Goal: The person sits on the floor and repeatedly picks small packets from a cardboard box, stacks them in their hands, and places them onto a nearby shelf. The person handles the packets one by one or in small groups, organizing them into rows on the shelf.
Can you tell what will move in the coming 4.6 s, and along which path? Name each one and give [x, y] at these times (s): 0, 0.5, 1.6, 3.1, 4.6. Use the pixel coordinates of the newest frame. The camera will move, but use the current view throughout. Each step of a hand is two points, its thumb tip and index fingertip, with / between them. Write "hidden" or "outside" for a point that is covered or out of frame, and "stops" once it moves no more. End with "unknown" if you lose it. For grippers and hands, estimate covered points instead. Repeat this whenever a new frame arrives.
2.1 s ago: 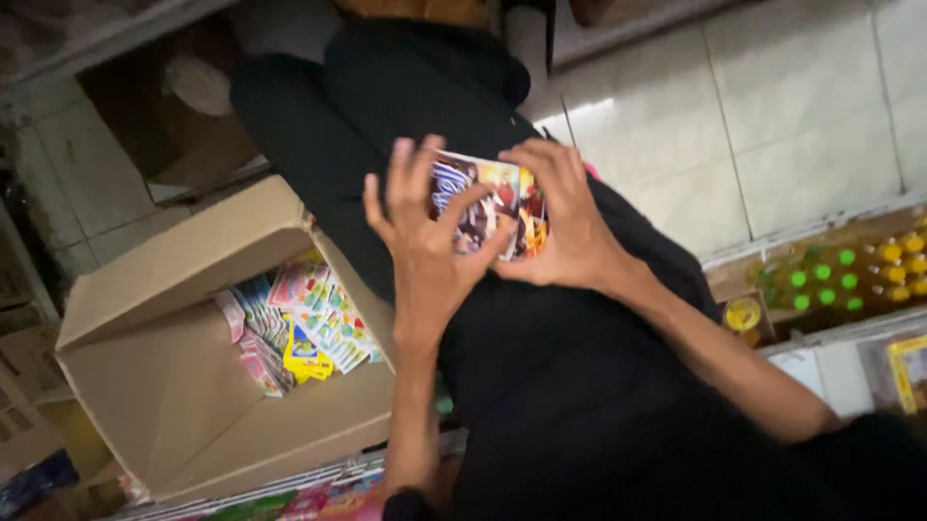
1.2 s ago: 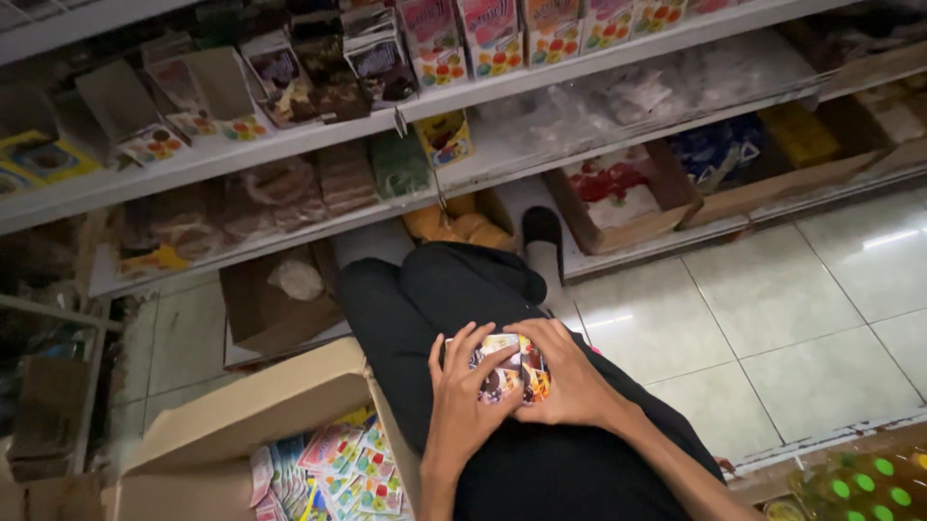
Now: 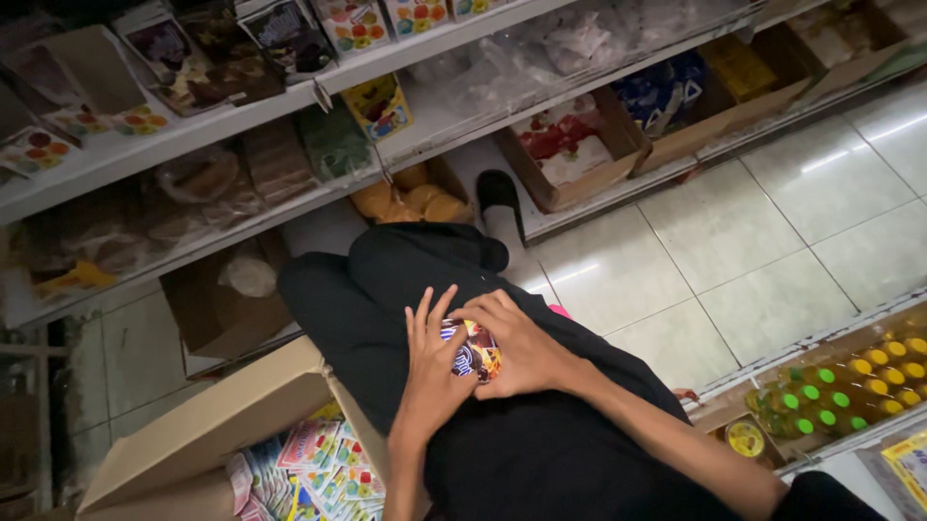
display carton of dark purple jelly packets: [472, 350] [455, 342] [495, 344] hidden outside
left hand: [467, 368]/[469, 332] [464, 358]/[456, 321] [500, 323]/[481, 298] unknown

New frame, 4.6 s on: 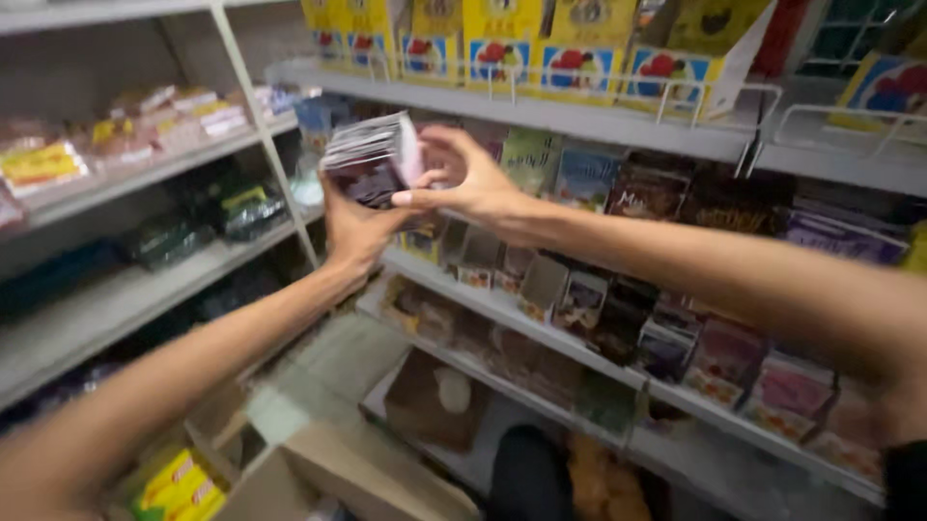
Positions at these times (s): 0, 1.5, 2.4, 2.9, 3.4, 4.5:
display carton of dark purple jelly packets: [372, 162] [370, 81] [401, 73] hidden hidden hidden
left hand: [421, 201]/[356, 156] [400, 103]/[330, 86] [416, 136]/[383, 121] [564, 438]/[559, 399] [577, 430]/[583, 401] [579, 402]/[572, 377]
right hand: [402, 205]/[426, 130] [418, 114]/[420, 107] [421, 132]/[423, 97] [534, 402]/[535, 382] [569, 419]/[561, 396] [633, 277]/[707, 249]

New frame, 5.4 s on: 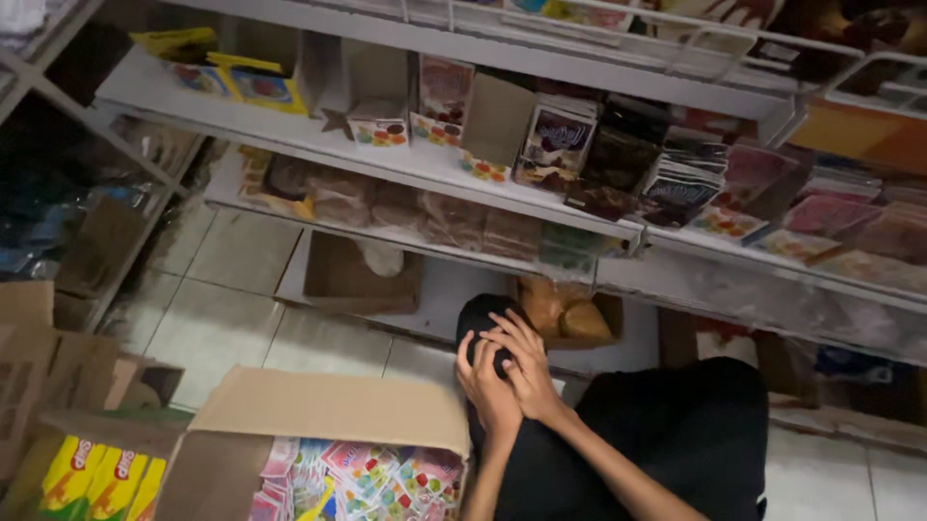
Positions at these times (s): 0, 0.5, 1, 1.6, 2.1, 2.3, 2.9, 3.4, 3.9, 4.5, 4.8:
left hand: [508, 359]/[498, 343] [414, 461]/[395, 432] [269, 436]/[251, 428] [284, 476]/[239, 468] [275, 458]/[243, 455] [279, 454]/[247, 445] [427, 446]/[411, 427] [408, 479]/[386, 426] [404, 479]/[395, 438] [387, 458]/[386, 426] [404, 503]/[392, 443]
right hand: [501, 364]/[485, 334] [422, 469]/[418, 434] [426, 489]/[429, 467] [423, 496]/[428, 467] [428, 503]/[430, 466] [429, 499]/[431, 463] [427, 480]/[421, 452] [436, 463]/[427, 449] [433, 458]/[411, 426] [438, 454]/[413, 421] [432, 456]/[428, 449]

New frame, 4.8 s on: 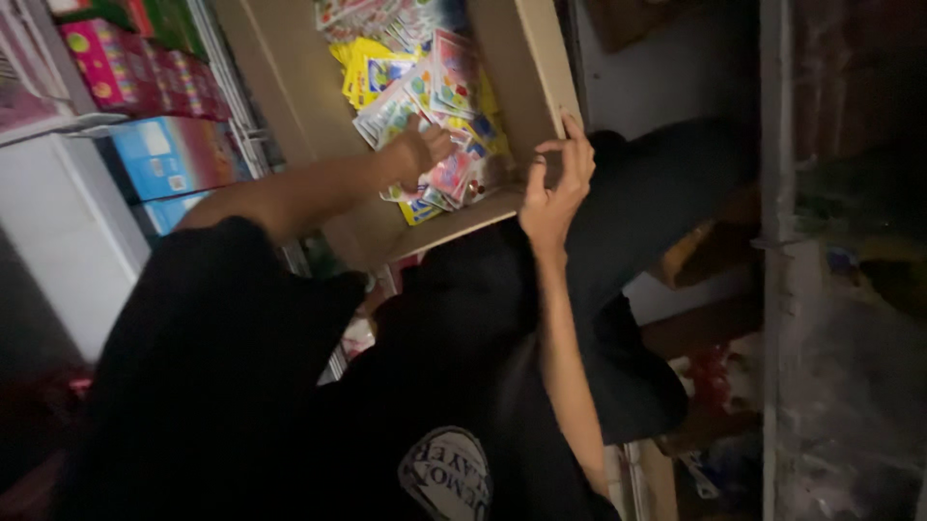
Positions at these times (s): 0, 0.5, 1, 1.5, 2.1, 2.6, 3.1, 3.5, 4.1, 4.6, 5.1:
stack of pink Nutrijell packets: hidden hidden [478, 162] [475, 164] [502, 156] [751, 327] outside [914, 459] outside [824, 262] outside
left hand: [414, 189]/[453, 147] [421, 177]/[457, 155] [440, 179]/[464, 150] [458, 201]/[480, 170] [495, 140]/[515, 128] [727, 338]/[747, 295] [767, 460]/[795, 396] [834, 422]/[851, 369] outside outside unknown
right hand: [541, 161]/[542, 153] [542, 168]/[543, 152] [550, 177]/[554, 160] [558, 184]/[565, 167] [563, 201]/[569, 188] [762, 355]/[753, 334] outside [914, 439]/[893, 437] outside [885, 249]/[876, 247] outside

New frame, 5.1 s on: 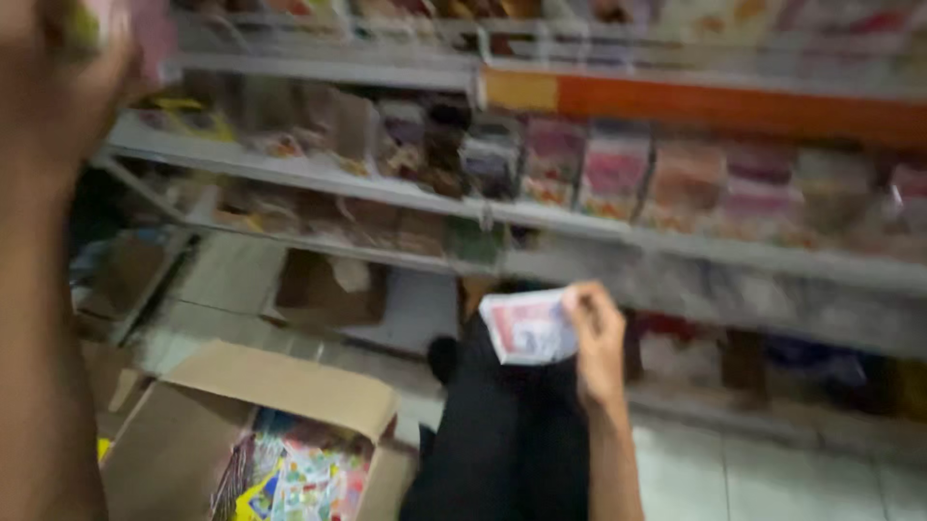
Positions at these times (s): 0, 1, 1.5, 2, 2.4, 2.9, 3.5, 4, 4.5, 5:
stack of pink Nutrijell packets: [530, 326] outside [542, 517] [520, 496] [699, 491] [561, 475] [532, 473] [507, 442] [486, 431] [453, 440]
pink fruit-print display carton: [133, 38] [521, 509] [509, 518] [509, 502] [509, 489] [507, 474] [505, 490] [482, 460] [470, 456] [448, 454]
left hand: [127, 21]/[91, 12] outside outside [496, 499]/[501, 494] [499, 513]/[481, 467] outside/[486, 443] outside/[505, 461] [508, 497]/[462, 444] [504, 511]/[457, 442] [465, 493]/[467, 438]
right hand: [568, 295]/[566, 299] outside/[545, 504] [552, 510]/[569, 492] [529, 511]/[542, 481] [703, 517]/[684, 486] [552, 471]/[579, 449] [513, 498]/[549, 416] [556, 450]/[597, 399] [466, 494]/[537, 428] [468, 491]/[500, 440]

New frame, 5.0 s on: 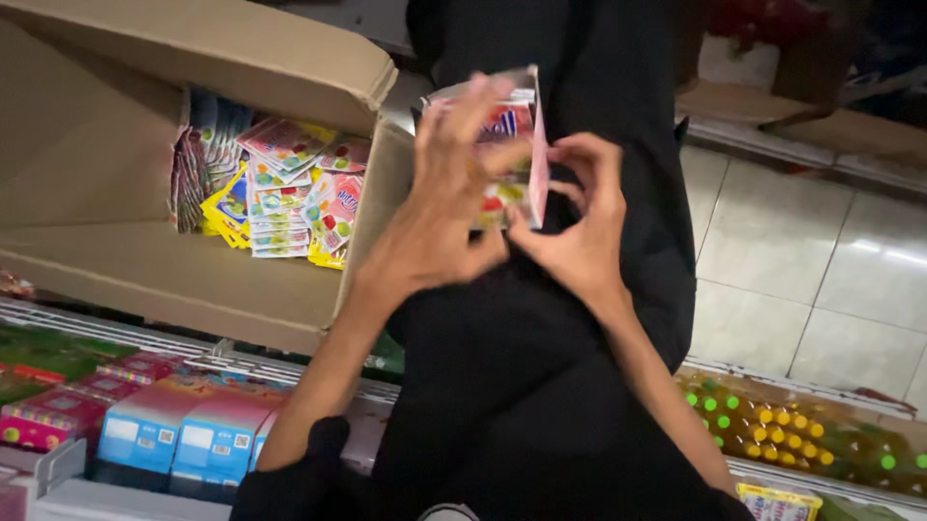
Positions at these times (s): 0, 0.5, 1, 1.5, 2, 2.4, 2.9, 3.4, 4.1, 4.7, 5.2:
stack of pink Nutrijell packets: [492, 145] [452, 157] [469, 155] [488, 153] [507, 150] [479, 174] [454, 193] [440, 200] [511, 168] [562, 172] [697, 101]
pink fruit-print display carton: [497, 159] [476, 172] [517, 185] [533, 191] [536, 205] [507, 195] [481, 209] [463, 212] [538, 182] [589, 178] [717, 131]
small bunch of pink Nutrijell packets: hidden hidden hidden hidden hidden hidden hidden hidden [374, 198] [378, 187] [482, 68]
left hand: [507, 212]/[526, 136] [476, 185]/[424, 99] [492, 188]/[526, 179] [514, 208]/[540, 196] [533, 180]/[514, 140] [432, 166]/[419, 137] [411, 220]/[412, 212] [288, 151]/[291, 153] [379, 227]/[385, 184] [362, 181]/[352, 154] [488, 115]/[462, 42]
right hand: [509, 211]/[559, 144] [534, 186]/[530, 142] [549, 260]/[644, 164] [496, 252]/[518, 168] [513, 269]/[571, 144] [494, 233]/[542, 158] [475, 250]/[508, 182] [457, 249]/[494, 184] [526, 226]/[579, 145] [605, 215]/[625, 111] [661, 187]/[791, 120]

